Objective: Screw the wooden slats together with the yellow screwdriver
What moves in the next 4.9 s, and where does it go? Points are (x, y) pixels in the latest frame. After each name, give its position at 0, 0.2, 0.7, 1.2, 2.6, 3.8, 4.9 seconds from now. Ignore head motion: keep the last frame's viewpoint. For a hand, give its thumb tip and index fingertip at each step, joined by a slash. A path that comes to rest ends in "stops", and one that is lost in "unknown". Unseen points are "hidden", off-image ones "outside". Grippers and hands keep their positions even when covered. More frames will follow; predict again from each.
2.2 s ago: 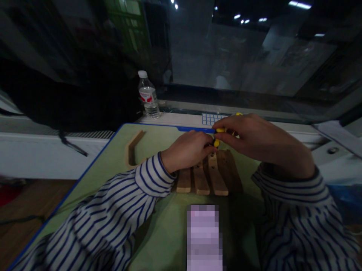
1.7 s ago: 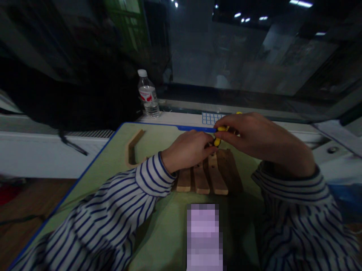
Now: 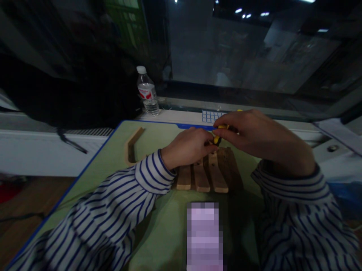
left hand: (217, 148)/(212, 149) (217, 147)/(212, 147) (217, 147)/(212, 149) (216, 147)/(212, 152) (219, 144)/(219, 145) (217, 148)/(213, 148) (218, 149)/(214, 149)

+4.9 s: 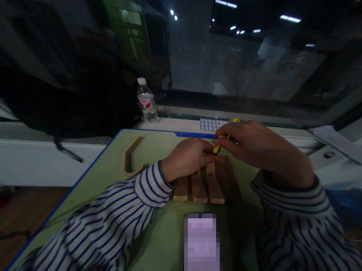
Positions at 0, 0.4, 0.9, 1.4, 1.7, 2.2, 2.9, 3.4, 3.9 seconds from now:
left hand: (216, 158)/(213, 158) (215, 157)/(210, 158) (217, 157)/(210, 158) (216, 157)/(209, 161) (215, 158)/(210, 162) (217, 158)/(211, 158) (218, 157)/(209, 158) (216, 157)/(209, 159) (214, 162)/(204, 162)

